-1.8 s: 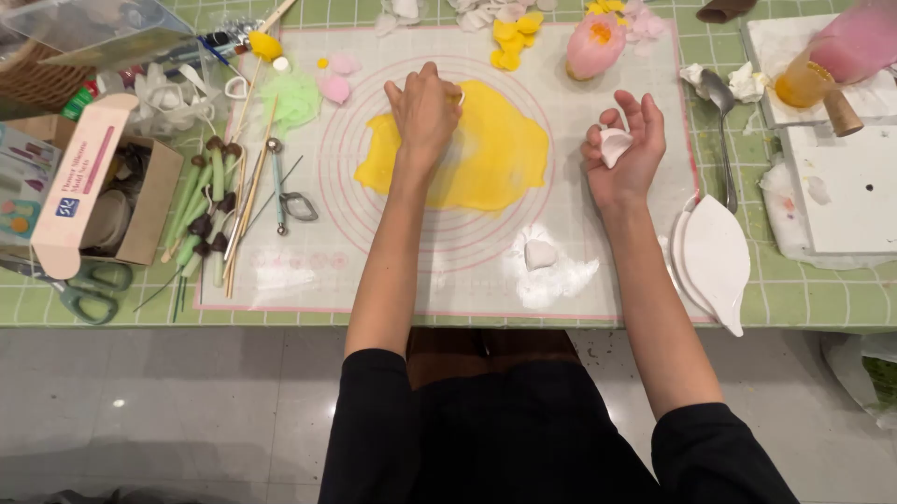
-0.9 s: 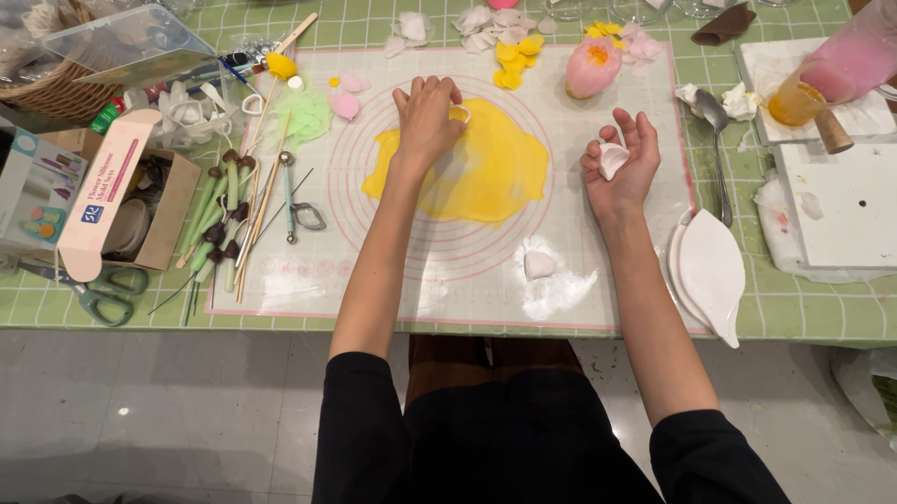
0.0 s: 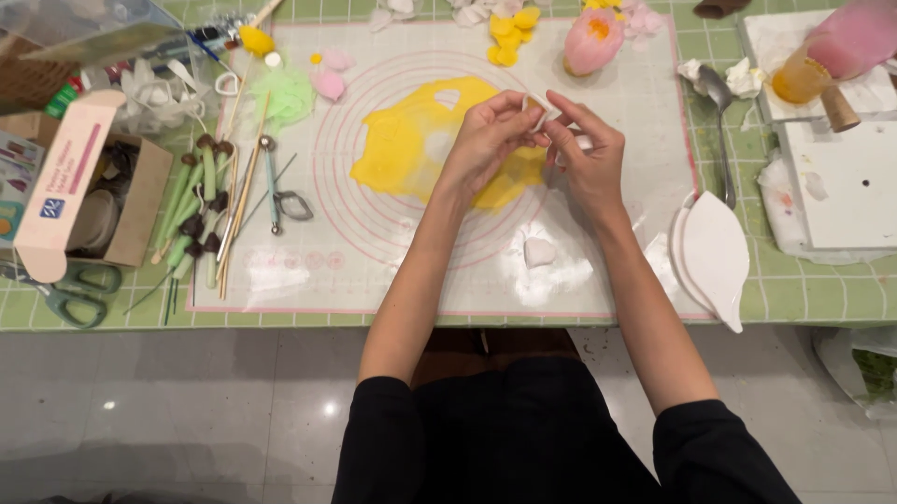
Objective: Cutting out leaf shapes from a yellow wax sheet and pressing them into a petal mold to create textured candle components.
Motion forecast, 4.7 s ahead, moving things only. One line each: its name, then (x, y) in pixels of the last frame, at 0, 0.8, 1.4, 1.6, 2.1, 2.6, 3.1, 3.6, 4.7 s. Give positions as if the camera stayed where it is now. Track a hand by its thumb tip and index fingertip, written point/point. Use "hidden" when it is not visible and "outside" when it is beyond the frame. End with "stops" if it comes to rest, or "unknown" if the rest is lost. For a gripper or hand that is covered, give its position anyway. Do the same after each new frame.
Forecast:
white petal-shaped outline cutter: (533, 112) (540, 118) (547, 205) (561, 217) stops
white concave petal mold half: (580, 143) (588, 146) (595, 145) (595, 146) (563, 155) (552, 136) (548, 131) stops
yellow wax petal: (534, 118) (545, 115) (590, 88) (588, 88) (529, 102) (539, 125) (546, 135) stops
left hand: (533, 112)/(538, 108) (533, 110)/(544, 109) (549, 204)/(552, 196) (548, 216)/(556, 197) (521, 104)/(522, 103) (533, 122)/(531, 122) (546, 129)/(536, 126) (541, 129)/(528, 123) (542, 123)/(535, 121)
right hand: (548, 126)/(549, 96) (559, 117)/(551, 112) (608, 97)/(594, 106) (607, 98)/(592, 101) (577, 102)/(539, 99) (571, 106)/(544, 112) (567, 108)/(542, 113) (559, 114)/(540, 111) (564, 108)/(540, 111)

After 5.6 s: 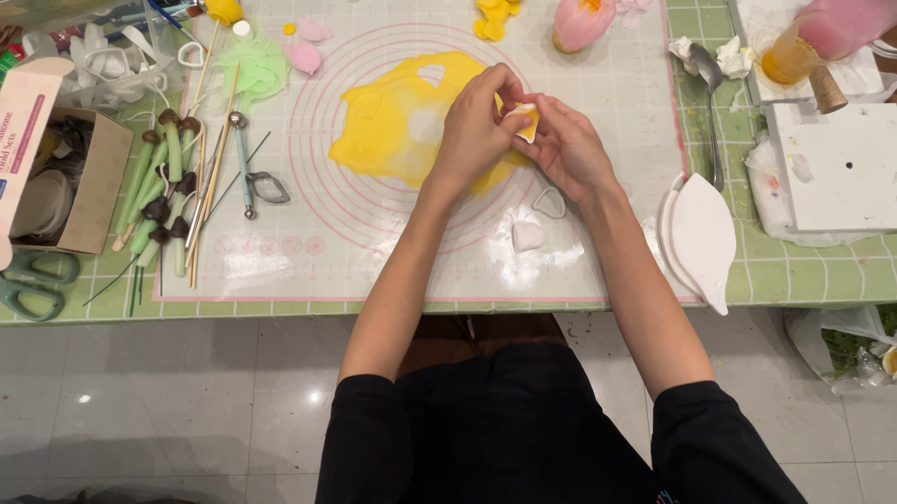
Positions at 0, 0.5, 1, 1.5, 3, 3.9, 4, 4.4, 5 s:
white concave petal mold half: (526, 122) (527, 120) (581, 96) (558, 99) (555, 92) (552, 96) stops
white convex petal mold half: (527, 235) (527, 235) (541, 238) (538, 81) (556, 83) (553, 88) stops
yellow wax petal: (527, 123) (527, 118) (581, 95) (558, 98) hidden hidden hidden hidden hidden
left hand: (527, 116)/(514, 99) (524, 100)/(515, 89) (528, 253)/(530, 216) (532, 99)/(531, 62) (553, 96)/(552, 63) (546, 92)/(548, 73) (545, 93)/(545, 74) stops
right hand: (546, 96)/(520, 99) (550, 96)/(528, 98) (620, 74)/(582, 72) (589, 72)/(552, 71) (559, 91)/(552, 59) (555, 93)/(553, 69) stops

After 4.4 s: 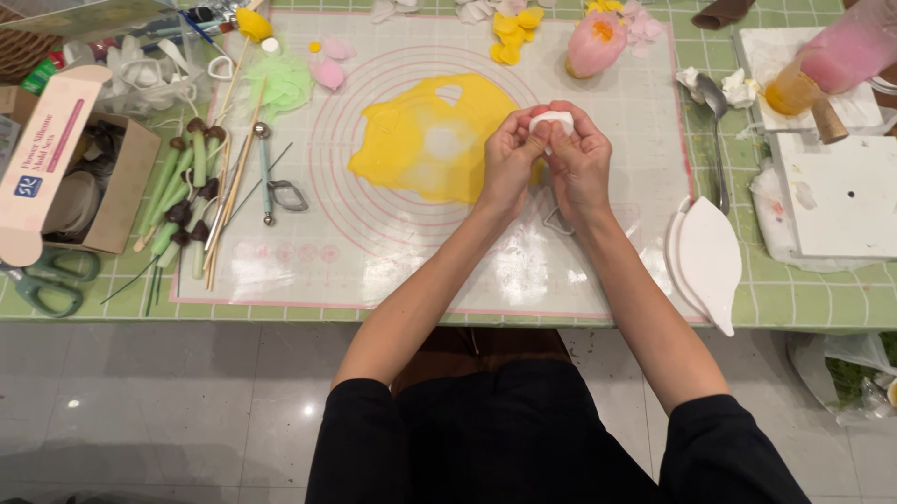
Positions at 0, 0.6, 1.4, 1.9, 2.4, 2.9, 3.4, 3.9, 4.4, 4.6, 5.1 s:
white concave petal mold half: (552, 127) (550, 127) (554, 123) (526, 119) (506, 108) (511, 117) (519, 110) (528, 121) (541, 136) (539, 132) (498, 97)
white convex petal mold half: (552, 122) (550, 121) (555, 114) (516, 115) (485, 125) (494, 135) (506, 131) (513, 128) (522, 120) (512, 115) (453, 110)
yellow wax petal: hidden hidden hidden hidden hidden hidden hidden hidden hidden (526, 133) (489, 96)
left hand: (545, 123)/(546, 108) (542, 122)/(544, 108) (547, 112)/(526, 71) (522, 133)/(506, 99) (494, 123)/(482, 110) (500, 128)/(493, 125) (506, 117)/(502, 122) (522, 111)/(506, 102) (533, 128)/(507, 110) (525, 122)/(497, 105) (465, 114)/(447, 107)
right hand: (554, 124)/(552, 103) (555, 123)/(551, 103) (566, 113)/(558, 88) (545, 114)/(528, 96) (510, 120)/(500, 103) (512, 129)/(509, 117) (523, 123)/(514, 108) (522, 135)/(503, 120) (531, 155)/(517, 126) (532, 149)/(518, 124) (501, 106)/(492, 91)

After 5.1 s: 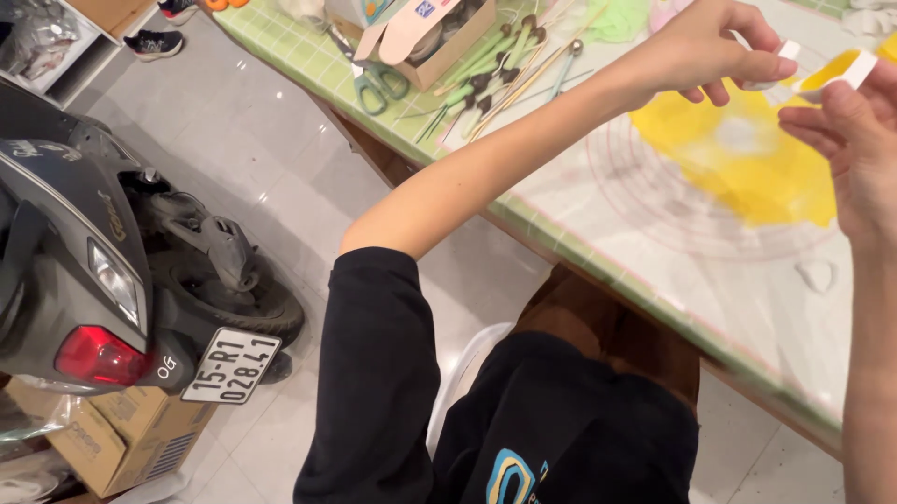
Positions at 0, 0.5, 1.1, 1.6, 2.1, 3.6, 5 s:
white concave petal mold half: (841, 77) (779, 56) (751, 107) (777, 119) (861, 119) (795, 136) (827, 119)
white convex petal mold half: (778, 63) (731, 18) (678, 56) (717, 59) (643, 173) (607, 183) (607, 183)
yellow wax petal: (830, 71) (772, 52) (750, 104) (778, 117) (861, 119) (795, 136) (828, 121)
left hand: (791, 67)/(768, 64) (732, 26)/(723, 20) (677, 66)/(671, 61) (707, 41)/(727, 61) (633, 191)/(656, 161) (801, 90)/(802, 89) (806, 106)/(841, 81)
right hand: (838, 86)/(836, 70) (783, 74)/(789, 50) (766, 117)/(763, 102) (808, 138)/(808, 99) (879, 145)/(886, 95) (843, 125)/(800, 122) (880, 121)/(844, 108)

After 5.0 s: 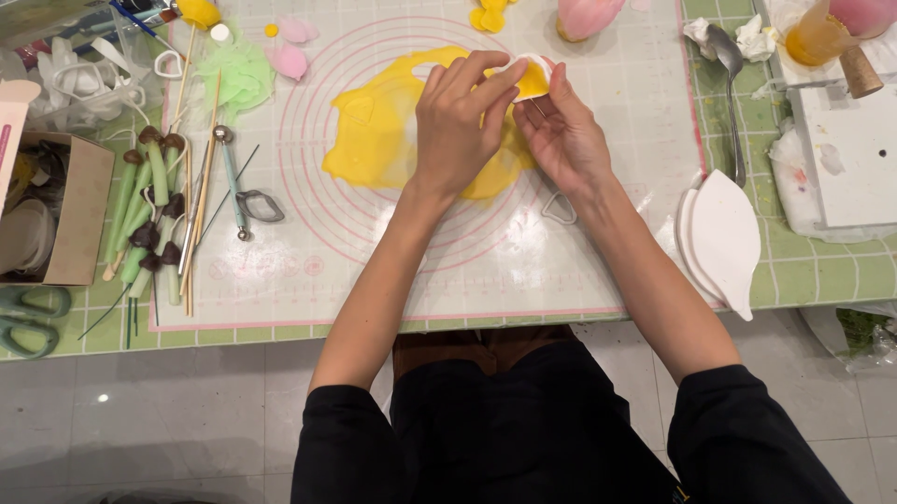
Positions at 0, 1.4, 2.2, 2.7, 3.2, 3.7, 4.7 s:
white concave petal mold half: (530, 80) (528, 96) (543, 118) (552, 121) (577, 105) (596, 95) (595, 94)
white convex petal mold half: (412, 263) (412, 263) (412, 263) (412, 263) (412, 263) (412, 263) (510, 244)
yellow wax petal: (531, 81) (527, 99) (499, 67) (505, 86) (452, 47) (401, 28) (401, 28)
left hand: (512, 93)/(524, 63) (519, 94)/(509, 88) (490, 67)/(483, 73) (498, 75)/(498, 67) (445, 38)/(449, 45) outside (510, 270)/(514, 232)
right hand: (568, 68)/(533, 60) (563, 66)/(524, 56) (565, 69)/(538, 104) (516, 105)/(517, 94) (535, 88)/(534, 83) (581, 62)/(573, 67) (607, 52)/(592, 52)

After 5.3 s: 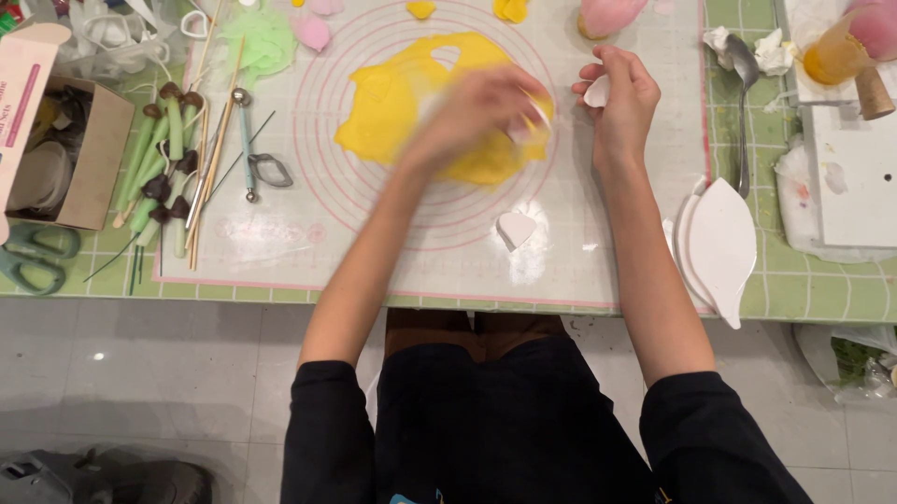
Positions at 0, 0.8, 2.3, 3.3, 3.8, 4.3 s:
white petal-shaped outline cutter: (530, 120) (464, 43) (480, 56) stops
left hand: (525, 110)/(541, 99) (450, 24)/(446, 27) (469, 70)/(486, 48) (470, 60)/(484, 55) (476, 56)/(491, 46) (471, 64)/(479, 44)
right hand: (612, 53)/(597, 51) (593, 56)/(582, 57) (590, 58)/(576, 61) (599, 61)/(585, 62) stops

